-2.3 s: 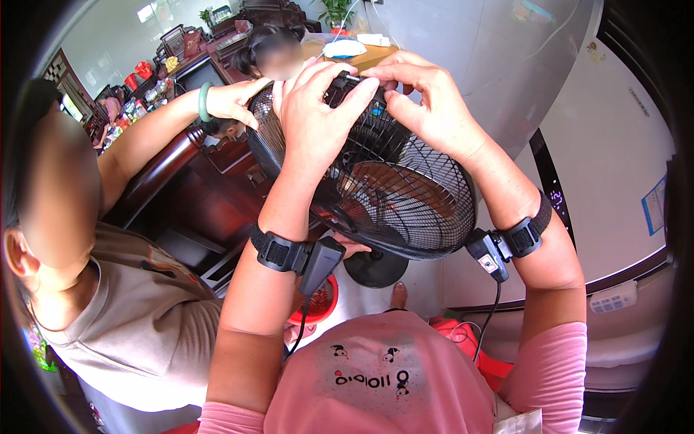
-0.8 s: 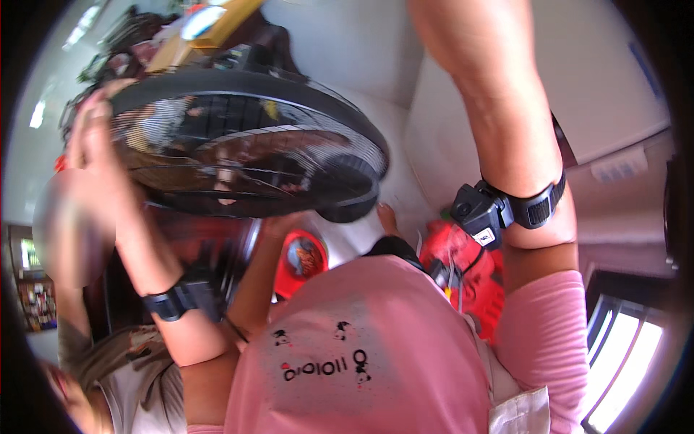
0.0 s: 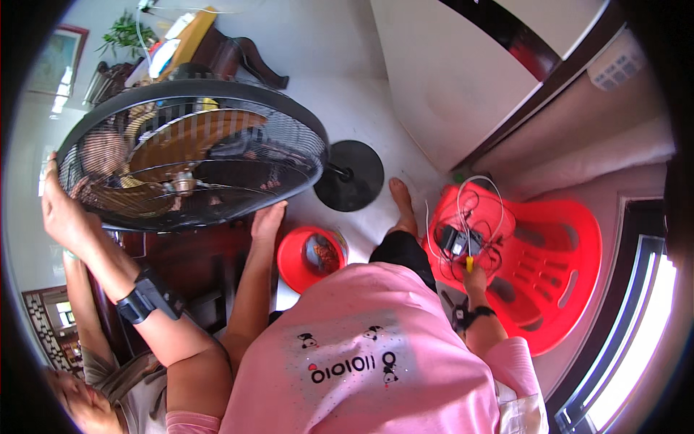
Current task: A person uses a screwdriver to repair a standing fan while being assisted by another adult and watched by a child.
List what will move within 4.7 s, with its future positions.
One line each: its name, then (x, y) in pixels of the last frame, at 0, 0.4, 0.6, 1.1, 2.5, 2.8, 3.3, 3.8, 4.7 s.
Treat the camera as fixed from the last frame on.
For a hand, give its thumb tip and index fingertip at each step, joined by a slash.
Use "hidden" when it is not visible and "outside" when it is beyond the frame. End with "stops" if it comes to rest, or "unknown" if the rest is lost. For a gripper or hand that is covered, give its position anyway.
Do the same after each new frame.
yellow-handled screwdriver: (470, 257) (496, 190) (511, 186) (523, 241) (164, 64) (146, 60) (135, 86) (125, 86) (69, 94)
left hand: (50, 166)/(53, 154) (87, 162)/(72, 147) (72, 178)/(66, 166) (243, 175)/(244, 166) (104, 167)/(70, 169) (102, 157)/(69, 165) (106, 159)/(70, 165) (97, 159)/(69, 163) (90, 152)/(66, 160)
right hand: (462, 269)/(471, 267) (503, 218)/(505, 201) (521, 210)/(526, 196) (521, 259)/(527, 245) (133, 129)/(112, 81) (121, 117)/(114, 63) (112, 127)/(97, 90) (115, 124)/(101, 89) (71, 62)/(47, 75)

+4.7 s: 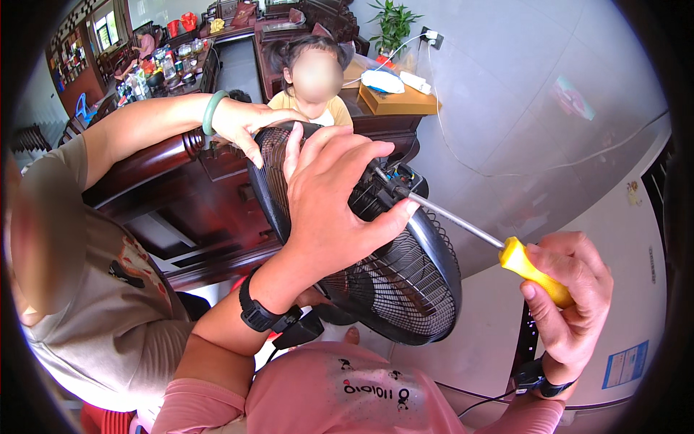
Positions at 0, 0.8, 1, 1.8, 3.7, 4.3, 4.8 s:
yellow-handled screwdriver: (493, 241) (480, 252) (479, 256) (474, 254) (490, 243) (482, 246) (482, 239)
left hand: (405, 206)/(386, 152) (393, 205)/(382, 144) (401, 210)/(388, 148) (398, 204)/(387, 153) (407, 193)/(394, 150) stops
right hand: (524, 283)/(532, 259) (504, 295)/(514, 267) (502, 301)/(510, 275) (503, 289)/(492, 269) (510, 278)/(508, 245) (484, 293)/(490, 250) (495, 270)/(502, 233)

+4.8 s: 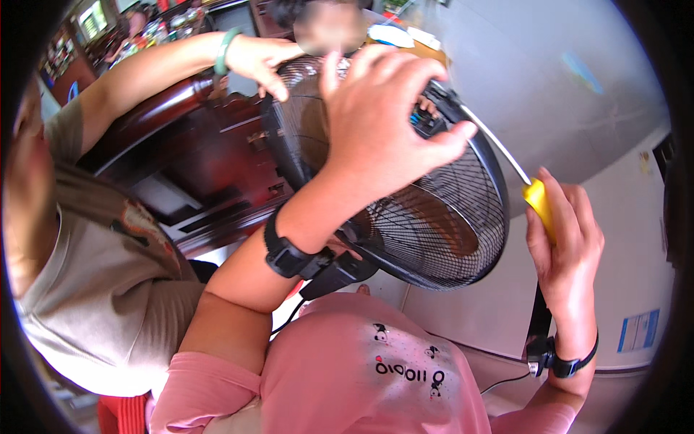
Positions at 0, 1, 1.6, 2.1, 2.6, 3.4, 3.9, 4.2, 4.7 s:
yellow-handled screwdriver: (524, 178) (527, 181) (542, 162) (523, 184) (528, 188) (521, 187) (533, 165) (527, 180) (528, 179)
left hand: (455, 128)/(437, 80) (450, 134)/(428, 43) (458, 134)/(440, 71) (456, 133)/(442, 74) (458, 135)/(441, 84) (448, 129)/(436, 80) stops
right hand: (535, 211)/(544, 171) (543, 208)/(538, 176) (570, 192)/(564, 144) (521, 223)/(528, 188) (537, 203)/(518, 186) (523, 194)/(518, 191) (545, 188)/(542, 153) (519, 204)/(521, 170) (524, 206)/(527, 174)

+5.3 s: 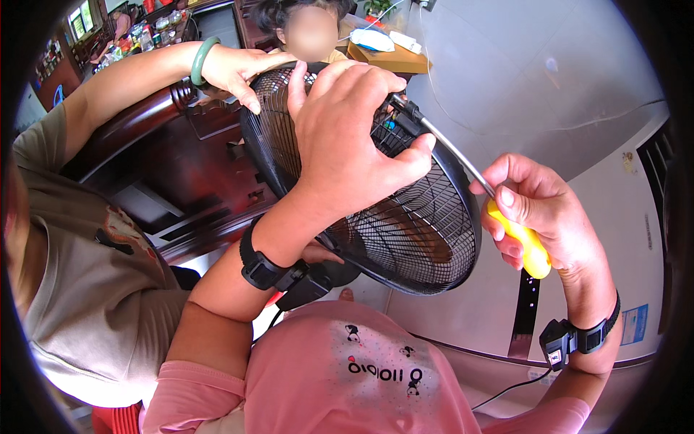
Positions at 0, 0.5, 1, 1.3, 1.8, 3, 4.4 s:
yellow-handled screwdriver: (489, 191) (490, 183) (479, 175) (473, 187) (483, 156) (489, 176) (508, 172)
left hand: (415, 140)/(398, 92) (408, 128)/(390, 85) (407, 124)/(391, 85) (403, 128)/(385, 86) (402, 129)/(383, 88) (398, 128)/(380, 88) (409, 127)/(393, 86)
right hand: (494, 183)/(480, 190) (480, 215)/(485, 197) (488, 192)/(482, 155) (477, 181)/(460, 181) (496, 190)/(481, 141) (499, 205)/(495, 158) (525, 206)/(526, 154)

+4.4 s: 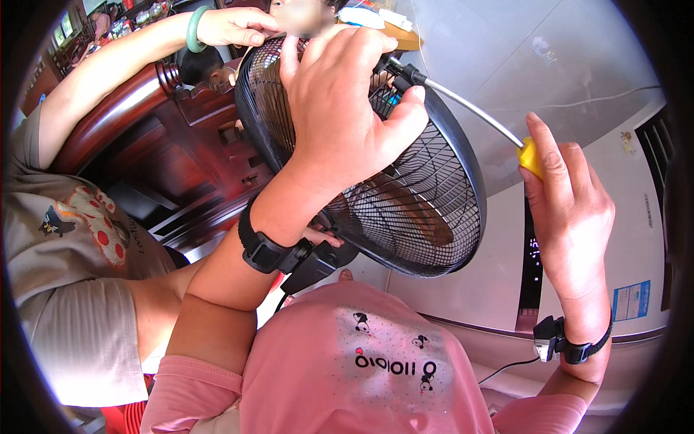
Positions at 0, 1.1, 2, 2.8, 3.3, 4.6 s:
yellow-handled screwdriver: (512, 139) (482, 137) (470, 111) (448, 136) (465, 119) (472, 137)
left hand: (411, 93)/(395, 51) (382, 84)/(368, 41) (367, 76)/(351, 37) (366, 80)/(340, 40) (371, 76)/(340, 38) (376, 78)/(352, 40)
right hand: (530, 173)/(530, 120) (493, 163)/(499, 110) (493, 152)/(475, 95) (453, 184)/(458, 146) (494, 156)/(481, 102) (492, 194)/(494, 149)

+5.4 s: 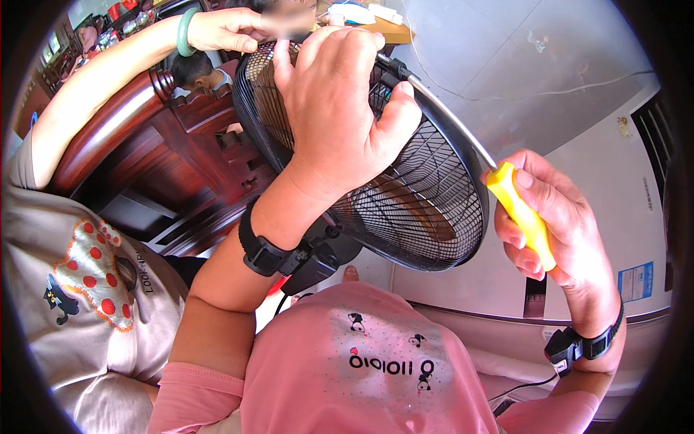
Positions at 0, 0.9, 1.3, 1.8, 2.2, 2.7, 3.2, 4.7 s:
yellow-handled screwdriver: (490, 164) (509, 140) (489, 168) (506, 142) (498, 146) (488, 179) (504, 169) (492, 213)
left hand: (404, 91)/(382, 52) (405, 90)/(383, 51) (398, 88)/(380, 48) (402, 90)/(382, 47) (402, 88)/(380, 44) (412, 107)/(360, 68) (425, 109)/(373, 83) (433, 111)/(375, 77)
right hand: (517, 163)/(497, 179) (538, 179)/(531, 115) (513, 173)/(493, 191) (523, 178)/(528, 136) (508, 178)/(500, 152) (503, 210)/(502, 184) (510, 194)/(518, 145) (521, 210)/(490, 220)

